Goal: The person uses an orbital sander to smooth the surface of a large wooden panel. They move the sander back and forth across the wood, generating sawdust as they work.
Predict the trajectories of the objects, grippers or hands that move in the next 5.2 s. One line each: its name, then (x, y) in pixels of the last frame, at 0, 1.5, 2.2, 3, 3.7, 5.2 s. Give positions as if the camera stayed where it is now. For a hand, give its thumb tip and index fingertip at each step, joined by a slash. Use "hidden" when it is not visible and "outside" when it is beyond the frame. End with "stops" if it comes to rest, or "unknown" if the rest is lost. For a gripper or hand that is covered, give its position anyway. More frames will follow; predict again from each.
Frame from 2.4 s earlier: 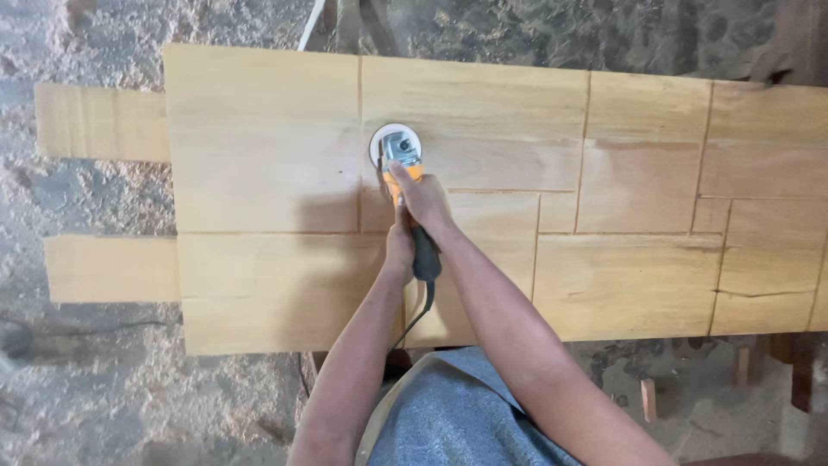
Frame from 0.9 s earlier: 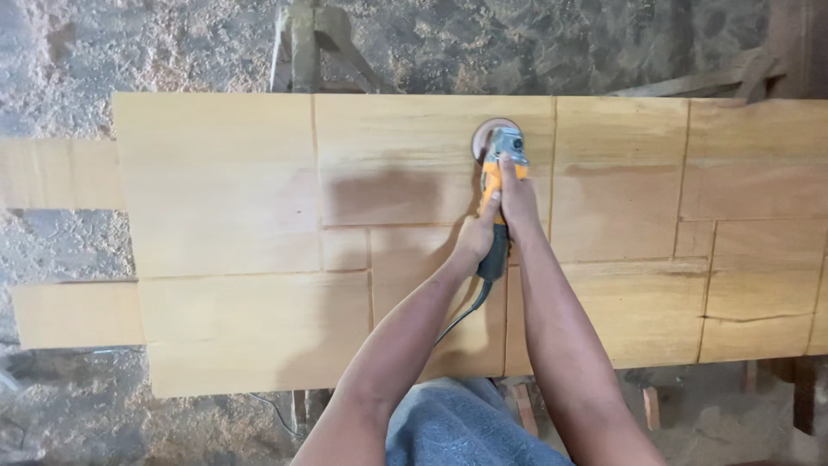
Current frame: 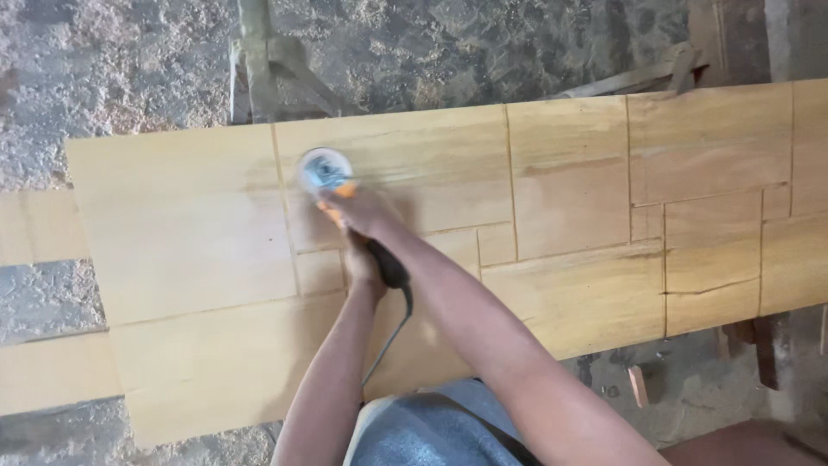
orange and black corded disc sander: (348, 211) (355, 194) (527, 185) (319, 201) (525, 192) (396, 207)
left hand: (341, 229)/(371, 216) (345, 205)/(379, 217) (531, 182)/(538, 219) (313, 210)/(348, 196) (530, 196)/(530, 229) (386, 211)/(415, 240)
right hand: (323, 196)/(330, 211) (335, 167)/(341, 191) (536, 145)/(516, 170) (286, 177)/(312, 195) (540, 158)/(515, 179) (387, 174)/(384, 195)

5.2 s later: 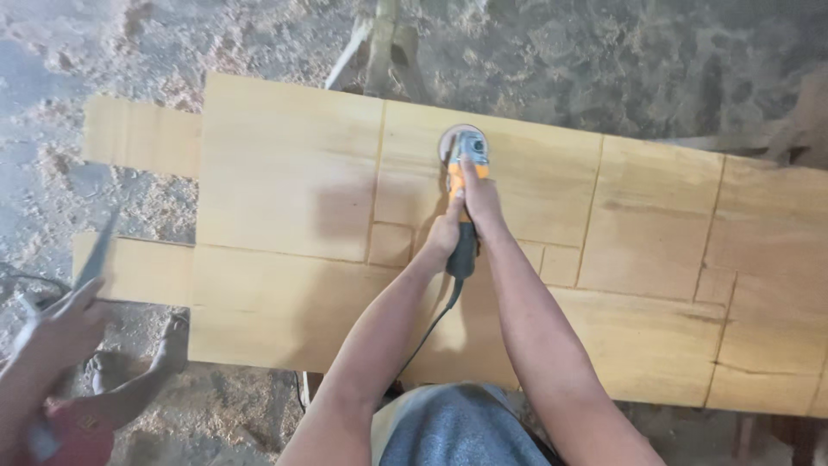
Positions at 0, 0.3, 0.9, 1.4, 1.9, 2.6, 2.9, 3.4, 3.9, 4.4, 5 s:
orange and black corded disc sander: (466, 192) (493, 192) (484, 205) (532, 265) (512, 287) (472, 314) (455, 313) (498, 293) (446, 244) (528, 215) (555, 204)
left hand: (457, 191)/(476, 227) (481, 195)/(502, 229) (479, 212)/(484, 246) (519, 330)/(509, 327) (509, 367)/(482, 346) (478, 395)/(454, 373) (458, 390)/(447, 367) (484, 367)/(465, 334) (442, 259)/(464, 268) (520, 219)/(534, 237) (555, 202)/(548, 236)
right hand: (466, 158)/(455, 181) (489, 159)/(483, 179) (495, 175)/(475, 192) (530, 255)/(534, 245) (509, 279)/(506, 270) (466, 303)/(466, 289) (461, 303)/(447, 299) (526, 284)/(491, 279) (446, 225)/(437, 231) (533, 191)/(520, 208) (571, 172)/(549, 188)

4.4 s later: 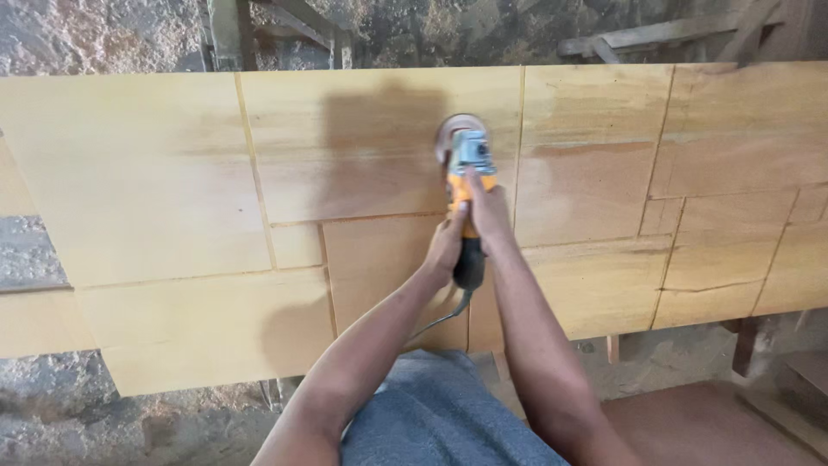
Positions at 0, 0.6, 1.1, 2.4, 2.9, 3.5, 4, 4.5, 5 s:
orange and black corded disc sander: (470, 197) (496, 183) (442, 183) (416, 166) (289, 169) (404, 180) (377, 179) (383, 178) (529, 203)
left hand: (461, 203)/(478, 217) (496, 185)/(493, 216) (442, 186)/(455, 211) (412, 168)/(431, 198) (271, 173)/(310, 168) (392, 179)/(418, 205) (365, 182)/(397, 198) (370, 182)/(403, 186) (530, 205)/(524, 236)
right hand: (472, 173)/(461, 188) (511, 149)/(489, 164) (448, 152)/(434, 170) (416, 130)/(405, 152) (257, 139)/(276, 162) (392, 144)/(389, 169) (358, 148)/(360, 172) (361, 153)/(369, 182) (546, 175)/(519, 191)

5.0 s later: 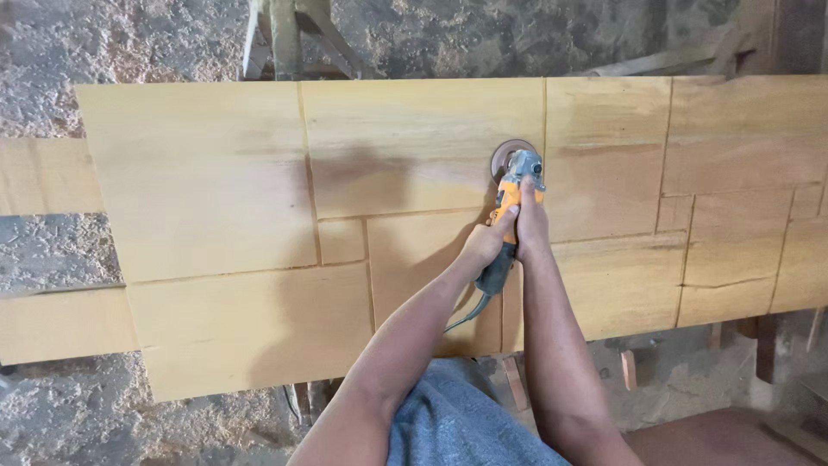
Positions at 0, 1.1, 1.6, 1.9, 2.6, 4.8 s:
orange and black corded disc sander: (512, 207) (469, 205) (335, 211) (448, 211) (482, 185) (434, 214)
left hand: (512, 209)/(510, 239) (464, 208)/(481, 230) (329, 225)/(362, 217) (440, 217)/(463, 223) (481, 187)/(493, 217) (433, 230)/(463, 238)
right hand: (527, 179)/(503, 195) (470, 177)/(459, 196) (311, 199)/(337, 217) (435, 187)/(429, 200) (484, 155)/(473, 175) (429, 200)/(436, 216)

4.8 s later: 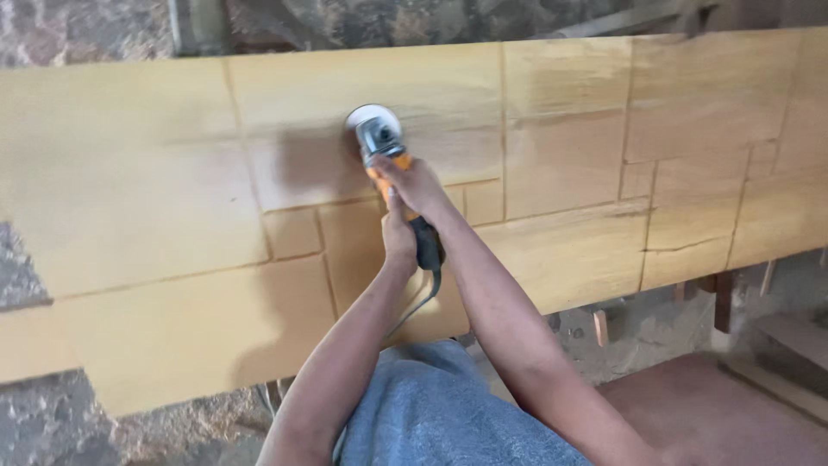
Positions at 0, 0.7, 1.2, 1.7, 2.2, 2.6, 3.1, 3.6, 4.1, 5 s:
orange and black corded disc sander: (396, 180) (380, 174) (511, 181) (361, 229) (449, 183) (452, 167) (401, 188) (500, 191) (487, 187) (521, 169)
left hand: (395, 196)/(428, 205) (372, 190)/(406, 206) (513, 189)/(511, 218) (357, 242)/(378, 227) (444, 193)/(466, 217) (448, 172)/(471, 192) (398, 204)/(431, 209) (496, 196)/(492, 226) (486, 193)/(494, 223) (520, 175)/(513, 201)
right hand: (389, 165)/(398, 182) (362, 152)/(365, 166) (521, 154)/(503, 175) (338, 221)/(348, 228) (443, 155)/(436, 175) (447, 136)/(439, 157) (384, 175)/(392, 187) (509, 160)/(493, 179) (491, 159)/(477, 178) (537, 140)/(514, 156)

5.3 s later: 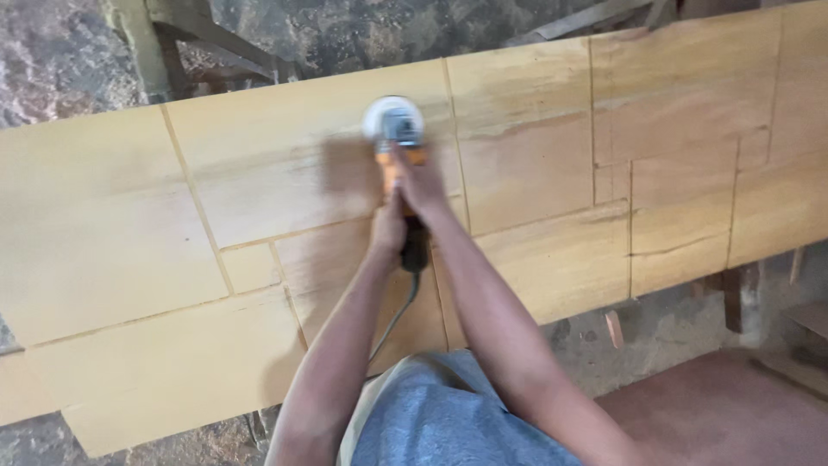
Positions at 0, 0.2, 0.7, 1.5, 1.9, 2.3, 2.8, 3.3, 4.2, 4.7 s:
orange and black corded disc sander: (404, 172) (313, 196) (385, 166) (562, 108) (478, 104) (436, 111) (464, 99) (538, 86) (563, 122) (495, 128)
left hand: (394, 184)/(419, 208) (306, 214)/(338, 207) (379, 180)/(404, 174) (566, 112)/(550, 157) (475, 108)/(495, 148) (429, 116)/(460, 146) (459, 104)/(485, 131) (541, 87)/(543, 133) (565, 131)/(561, 168) (494, 134)/(510, 170)
right hand: (395, 147)/(398, 159) (283, 182)/(296, 196) (365, 149)/(373, 165) (580, 64)/(550, 95) (477, 59)/(461, 96) (423, 71)/(416, 105) (447, 59)/(445, 86) (553, 37)/(525, 73) (576, 85)/(549, 110) (497, 89)/(482, 115)

